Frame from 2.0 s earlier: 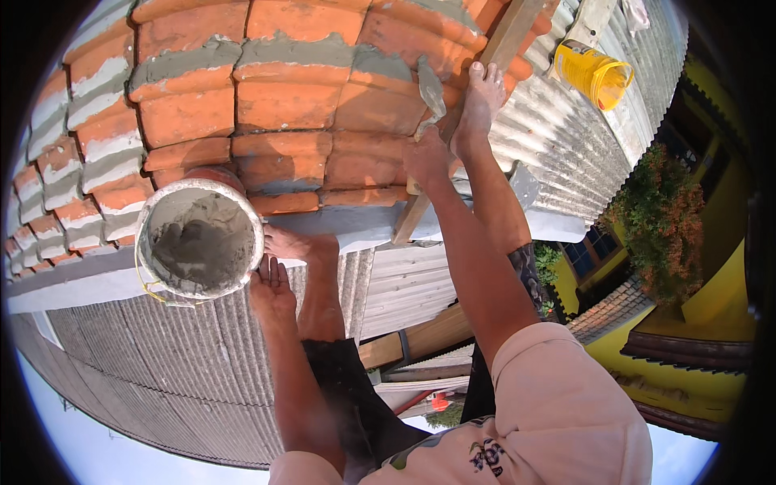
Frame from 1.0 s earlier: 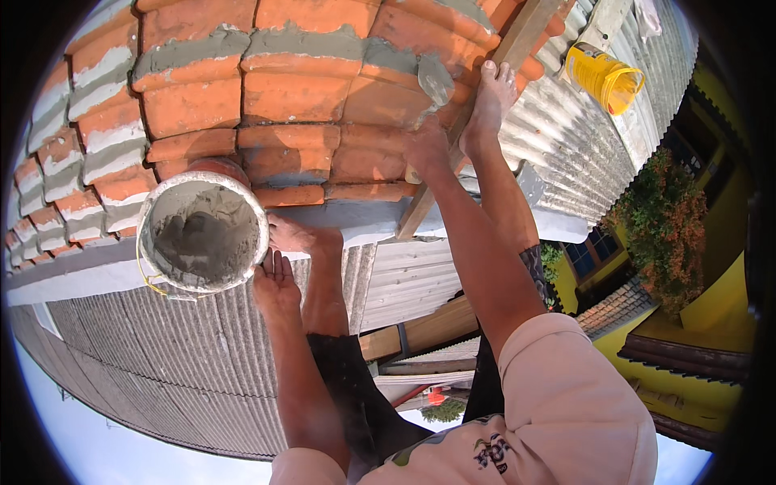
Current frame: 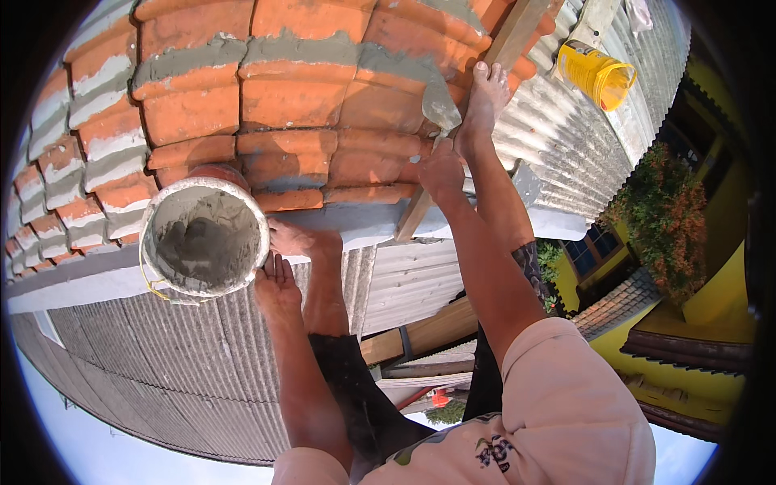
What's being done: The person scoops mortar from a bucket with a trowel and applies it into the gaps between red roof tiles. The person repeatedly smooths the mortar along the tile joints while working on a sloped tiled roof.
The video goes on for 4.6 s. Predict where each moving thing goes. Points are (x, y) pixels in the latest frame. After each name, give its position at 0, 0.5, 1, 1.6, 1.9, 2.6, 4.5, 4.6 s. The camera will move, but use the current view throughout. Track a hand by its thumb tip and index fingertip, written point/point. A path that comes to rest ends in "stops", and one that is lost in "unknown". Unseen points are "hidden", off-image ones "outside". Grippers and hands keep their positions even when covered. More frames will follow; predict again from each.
metal trowel with wooden handle: (443, 127) (438, 122) (396, 104) (313, 210) (249, 221) hidden hidden hidden
left hand: (252, 269)/(264, 258) (253, 270)/(266, 258) (254, 270)/(267, 258) (266, 265)/(276, 253) (335, 238)/(320, 225) (296, 109)/(221, 106) (261, 118)/(199, 109) (256, 120)/(198, 110)
right hand: (425, 156)/(439, 150) (414, 146)/(423, 144) (368, 134)/(379, 129) (324, 272)/(328, 252) (252, 276)/(253, 265) (502, 46)/(506, 39) (591, 71)/(593, 76) (601, 87)/(604, 93)

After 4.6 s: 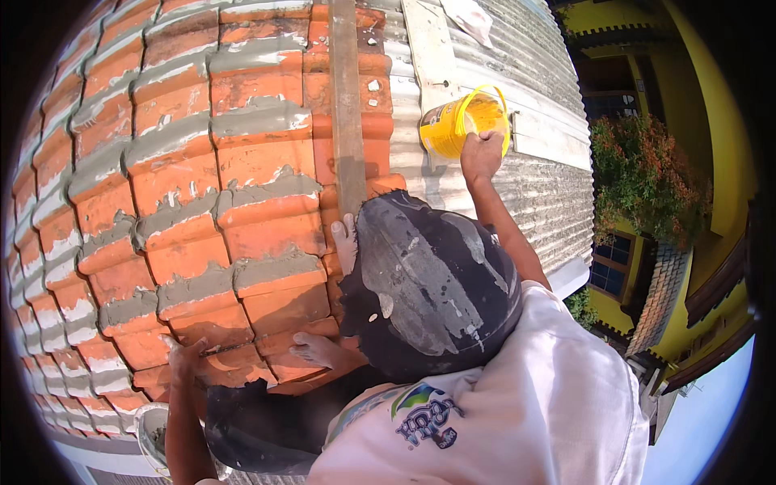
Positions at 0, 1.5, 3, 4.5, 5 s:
small yellow bucket: (463, 127) (467, 206) hidden hidden hidden
mortar-stained paintbrush: hidden hidden outside (65, 245) (81, 229)
left hand: (202, 339)/(160, 335) (203, 334)/(195, 331) (176, 305)/(156, 301) (181, 316)/(154, 318) (180, 314)/(158, 314)
right hand: (474, 136)/(483, 139) (460, 231)/(458, 234) outside (70, 230)/(72, 224) (85, 216)/(89, 209)

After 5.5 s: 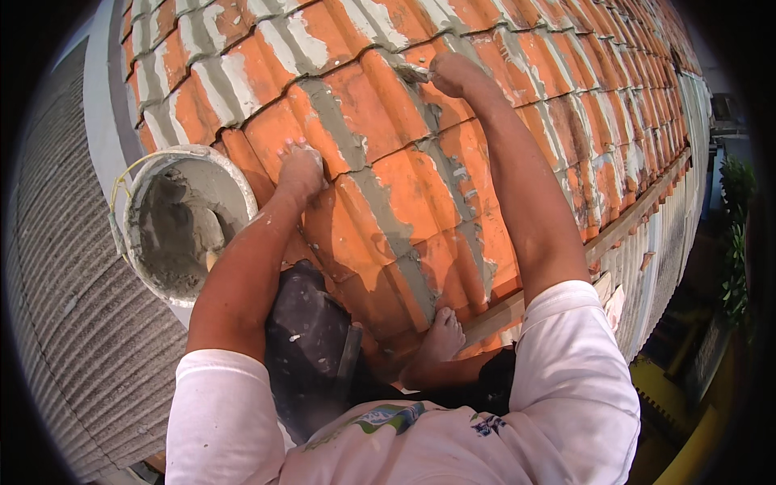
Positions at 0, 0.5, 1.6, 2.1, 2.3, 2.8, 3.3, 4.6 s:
mortar-stained paintbrush: (416, 74) (440, 115) (451, 131) (454, 146) (448, 147) (430, 147) (421, 154) (441, 150)
right hand: (436, 75)/(438, 76) (451, 103)/(454, 103) (471, 140)/(475, 143) (465, 162)/(465, 167) (463, 162)/(463, 170) (418, 164)/(416, 168) (412, 175)/(403, 179) (456, 164)/(456, 163)

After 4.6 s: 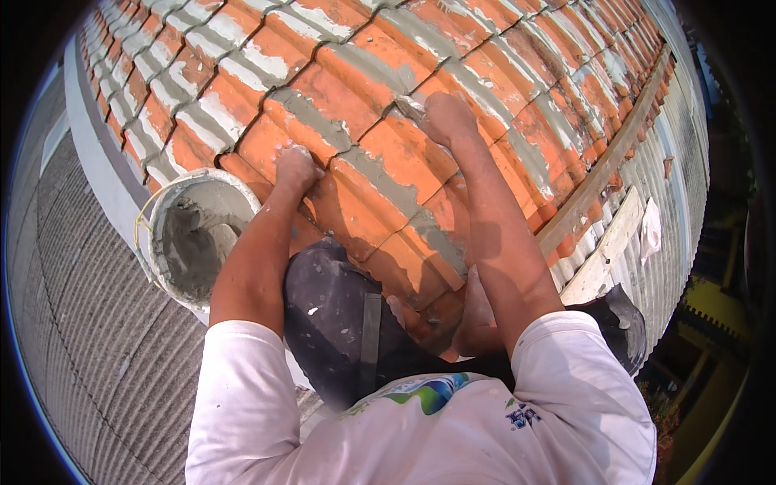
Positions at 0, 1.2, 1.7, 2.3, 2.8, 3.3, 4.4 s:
mortar-stained paintbrush: (413, 108) (418, 91) (421, 99) (418, 108) (414, 91) (422, 92) (414, 112)
right hand: (431, 115)/(433, 115) (439, 93)/(440, 95) (433, 117)/(439, 122) (426, 123)/(423, 130) (433, 100)/(439, 105) (444, 96)/(444, 96) (443, 122)/(444, 120)

